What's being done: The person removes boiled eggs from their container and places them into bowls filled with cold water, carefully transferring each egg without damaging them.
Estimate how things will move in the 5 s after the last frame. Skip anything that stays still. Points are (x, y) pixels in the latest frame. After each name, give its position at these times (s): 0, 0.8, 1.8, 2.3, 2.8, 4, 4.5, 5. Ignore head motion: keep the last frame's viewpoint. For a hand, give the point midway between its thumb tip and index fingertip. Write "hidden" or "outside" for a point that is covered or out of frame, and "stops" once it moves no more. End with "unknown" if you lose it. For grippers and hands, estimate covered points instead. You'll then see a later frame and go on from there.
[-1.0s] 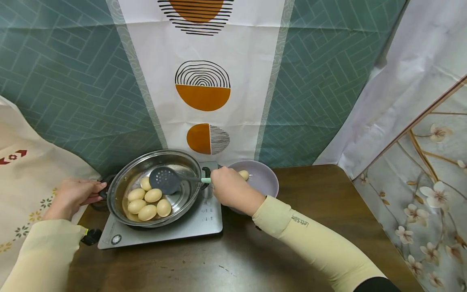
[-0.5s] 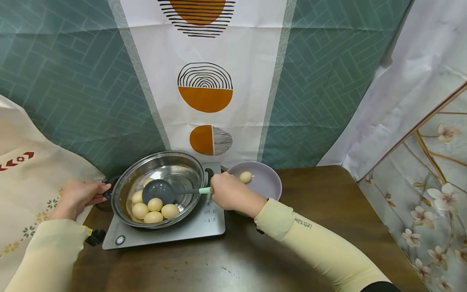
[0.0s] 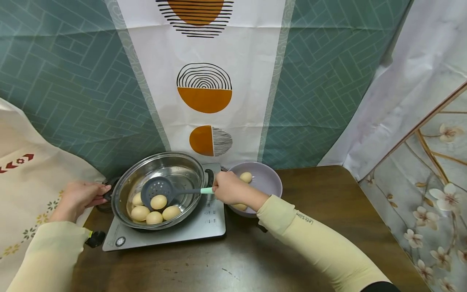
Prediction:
gray slotted spoon with mint handle: (176, 191) (183, 181) (197, 167) (203, 165) (214, 160) (236, 162) (247, 167) (252, 177)
boiled egg: (158, 202) (168, 188) (181, 173) (187, 171) (199, 165) (220, 165) (232, 173) (236, 183)
right hand: (212, 193) (220, 185) (238, 177) (244, 174) (254, 171) (278, 177) (291, 183) (295, 189)

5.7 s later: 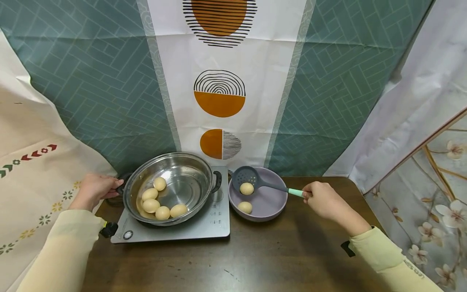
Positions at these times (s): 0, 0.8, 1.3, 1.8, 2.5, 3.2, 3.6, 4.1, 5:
gray slotted spoon with mint handle: (261, 182) (263, 184) (262, 180) (264, 178) (258, 160) (217, 163) (201, 180) (199, 196) (191, 201)
boiled egg: (247, 188) (241, 199) stops
boiled egg: (179, 211) (179, 211) (179, 211) (179, 211) (179, 211) (179, 211) (179, 211) (177, 214) (164, 214)
right hand: (303, 198) (304, 198) (306, 196) (306, 194) (300, 178) (264, 177) (245, 185) (245, 194) (237, 199)

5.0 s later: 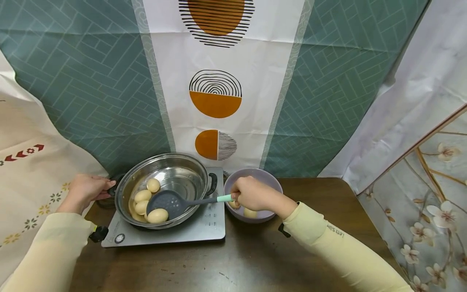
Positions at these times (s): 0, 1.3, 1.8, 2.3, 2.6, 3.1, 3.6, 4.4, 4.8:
gray slotted spoon with mint handle: (186, 204) (203, 182) (214, 173) (239, 166) (253, 169) (266, 179) (270, 185) (270, 190) (270, 192)
boiled egg: (158, 216) (189, 187) (202, 177) (227, 168) (241, 171) (255, 180) (256, 188) (250, 194) (250, 196)
right hand: (233, 201) (245, 186) (260, 182) (285, 181) (298, 186) (312, 197) (314, 200) (315, 205) (313, 206)

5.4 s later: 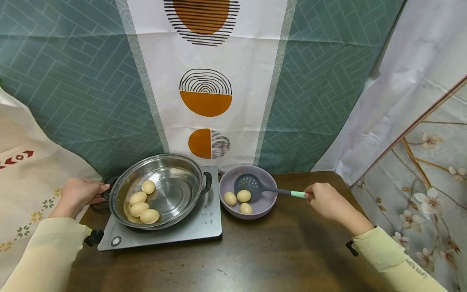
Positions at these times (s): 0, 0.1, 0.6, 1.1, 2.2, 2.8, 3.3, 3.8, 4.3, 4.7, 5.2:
gray slotted spoon with mint handle: (263, 188) (262, 189) (261, 188) (261, 184) (262, 178) (258, 167) (232, 151) (199, 170) (188, 187) (184, 195) (180, 199)
right hand: (305, 199) (304, 199) (304, 199) (305, 197) (308, 194) (304, 183) (279, 169) (248, 180) (231, 191) (225, 194) (224, 199)

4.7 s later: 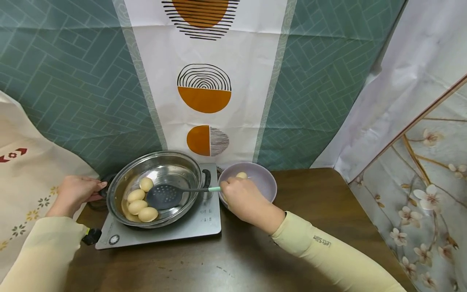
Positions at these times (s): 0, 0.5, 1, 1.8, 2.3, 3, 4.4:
gray slotted spoon with mint handle: (182, 193) (178, 198) (174, 205) (177, 197) (187, 178) (210, 164) (259, 166)
boiled egg: (148, 214) (148, 214) (156, 218) (155, 208) (167, 186) (189, 170) (241, 169)
right hand: (225, 192) (223, 197) (220, 201) (224, 198) (233, 186) (253, 175) (302, 182)

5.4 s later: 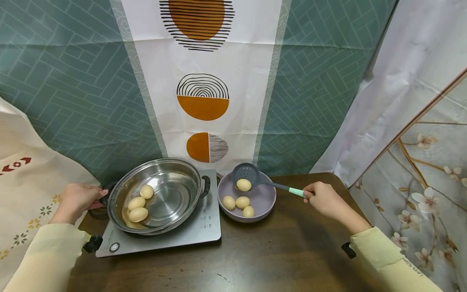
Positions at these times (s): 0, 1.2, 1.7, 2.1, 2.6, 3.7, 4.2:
gray slotted spoon with mint handle: (261, 180) (255, 186) (255, 186) (256, 183) (257, 176) (247, 163) (210, 161)
boiled egg: (244, 185) (239, 194) stops
right hand: (302, 196) (299, 200) (301, 200) (302, 198) (301, 192) (289, 183) (254, 178)

